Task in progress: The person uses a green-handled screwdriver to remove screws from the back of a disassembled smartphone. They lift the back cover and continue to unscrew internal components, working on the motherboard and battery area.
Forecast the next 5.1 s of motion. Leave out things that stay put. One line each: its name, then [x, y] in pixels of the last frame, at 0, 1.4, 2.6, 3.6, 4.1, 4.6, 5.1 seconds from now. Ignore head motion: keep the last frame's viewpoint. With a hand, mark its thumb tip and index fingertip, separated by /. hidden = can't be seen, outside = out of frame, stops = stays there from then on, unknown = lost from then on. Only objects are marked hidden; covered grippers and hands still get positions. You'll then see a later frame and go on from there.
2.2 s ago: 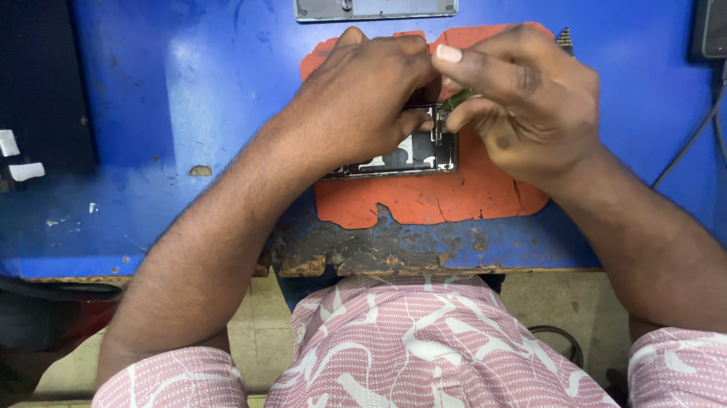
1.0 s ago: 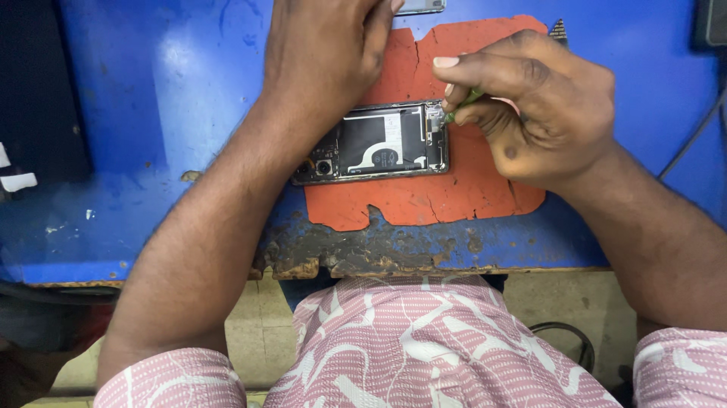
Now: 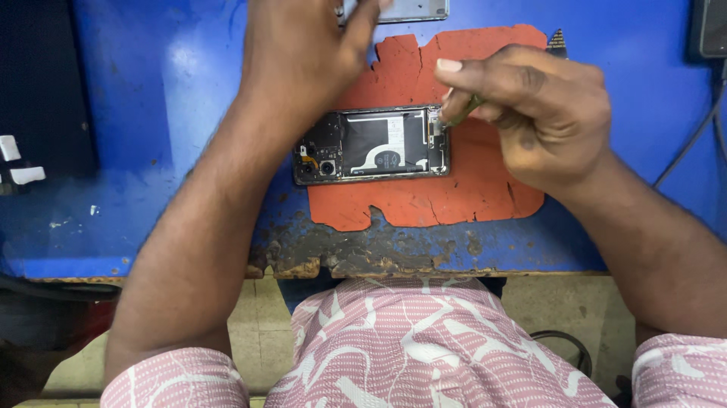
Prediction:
green-handled screwdriver: [465, 109] [447, 121] [459, 115] [449, 125] hidden hidden hidden
left hand: [377, 8]/[371, 3] [410, 126]/[418, 108] [410, 128]/[418, 117] unknown
right hand: [485, 97]/[448, 76] [456, 112]/[435, 97] [466, 106]/[441, 79] [446, 118]/[433, 89] [458, 148]/[431, 146] [473, 133]/[424, 132] [472, 138]/[421, 130]

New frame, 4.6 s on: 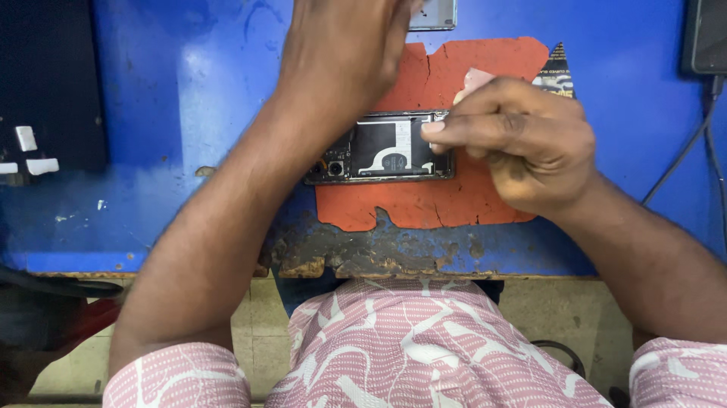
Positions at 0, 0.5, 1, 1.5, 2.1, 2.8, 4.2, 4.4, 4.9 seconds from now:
green-handled screwdriver: hidden hidden hidden hidden [447, 142] [485, 122] hidden hidden hidden
left hand: [401, 28]/[410, 19] [411, 121]/[431, 113] [418, 134]/[430, 123] [424, 152]/[437, 129] [423, 155]/[435, 132] [431, 157]/[440, 140] [408, 21]/[408, 11] [417, 114]/[429, 102] [421, 145]/[437, 122]
right hand: [482, 137]/[436, 133] [480, 141]/[434, 131] [490, 135]/[436, 122] [487, 135]/[435, 121] [484, 126]/[440, 116] [470, 115]/[479, 80] [496, 143]/[444, 122] [494, 138]/[445, 130] [506, 134]/[449, 123]

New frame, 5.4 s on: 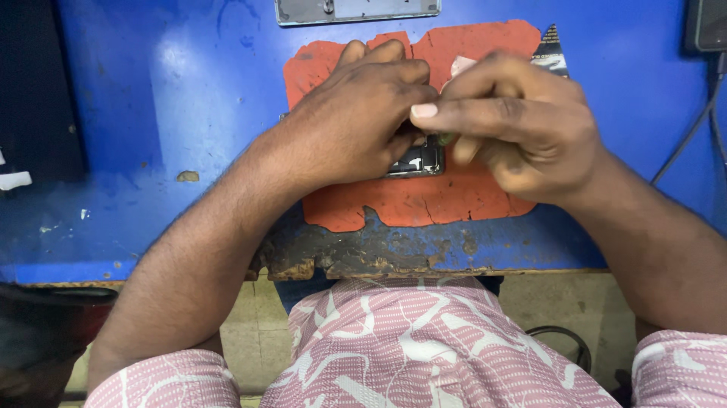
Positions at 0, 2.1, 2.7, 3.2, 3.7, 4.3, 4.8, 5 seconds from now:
green-handled screwdriver: [446, 138] [522, 86] [443, 155] [442, 166] [440, 170] [438, 174] [442, 170] [441, 167]
left hand: [415, 135]/[428, 118] [387, 15]/[390, 2] [402, 150]/[415, 123] [400, 147]/[409, 127] stops
right hand: [496, 139]/[436, 120] [508, 92]/[529, 41] [448, 140]/[437, 126] [447, 187]/[431, 185] [485, 158]/[427, 171] [484, 164]/[426, 185] [496, 178]/[443, 190] [465, 192]/[435, 194]

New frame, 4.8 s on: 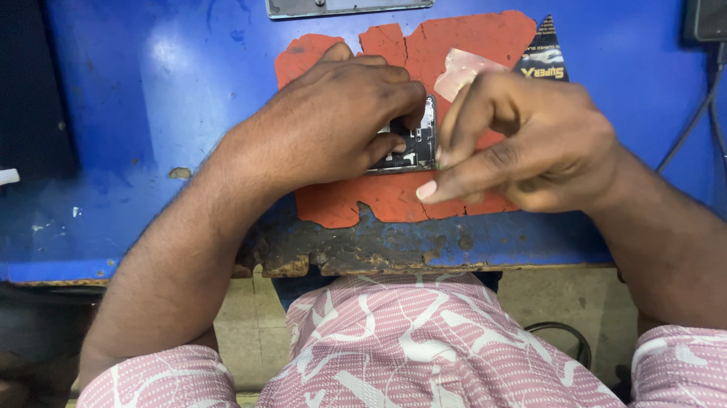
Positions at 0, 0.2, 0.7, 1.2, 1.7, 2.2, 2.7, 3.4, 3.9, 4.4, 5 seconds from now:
green-handled screwdriver: [440, 165] [438, 163] [473, 132] [512, 97] [553, 61] [552, 21] [533, 54] [432, 163] hidden hidden hidden
left hand: [394, 144]/[405, 121] [397, 144]/[405, 124] [397, 147]/[406, 125] [398, 146]/[407, 123] [425, 73]/[425, 53] [419, 33]/[418, 17] outside [391, 136]/[400, 112] [389, 135]/[396, 115] stops
right hand: [495, 174]/[441, 187] [463, 188]/[432, 191] [482, 166]/[420, 176] [478, 152]/[427, 160] [549, 74]/[545, 38] [547, 50]/[566, 5] [516, 64]/[541, 22] [441, 136]/[425, 131] [461, 163]/[411, 176] [430, 185]/[399, 189] [450, 166]/[407, 176]

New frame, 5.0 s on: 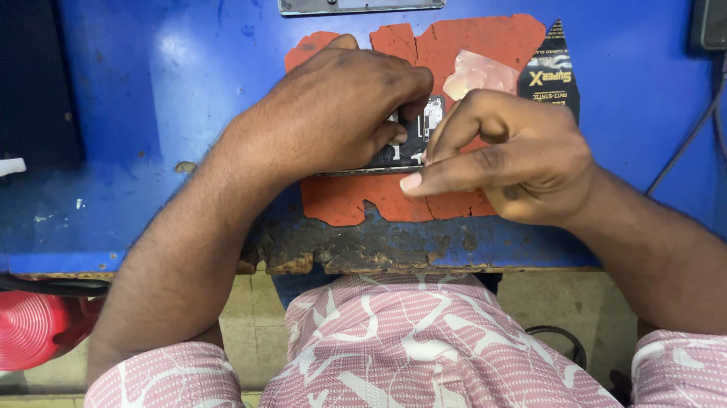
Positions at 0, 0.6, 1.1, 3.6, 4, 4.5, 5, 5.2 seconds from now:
green-handled screwdriver: hidden [434, 168] hidden [550, 50] [495, 74] hidden hidden hidden
opened black smartphone: [389, 153] [389, 154] [390, 154] [372, 139] [399, 142] [414, 143] [422, 146] [421, 145]
left hand: [396, 138]/[399, 116] [397, 137]/[400, 115] [398, 138]/[401, 116] [388, 3]/outside [404, 152]/[411, 94] [399, 183]/[403, 91] [397, 178]/[418, 84] [398, 177]/[418, 83]
right hand: [457, 167]/[416, 175] [437, 194]/[416, 193] [464, 164]/[417, 188] [538, 61]/[572, 24] [503, 95]/[489, 69] [480, 110]/[468, 86] [487, 106]/[483, 96] [482, 118]/[466, 108]

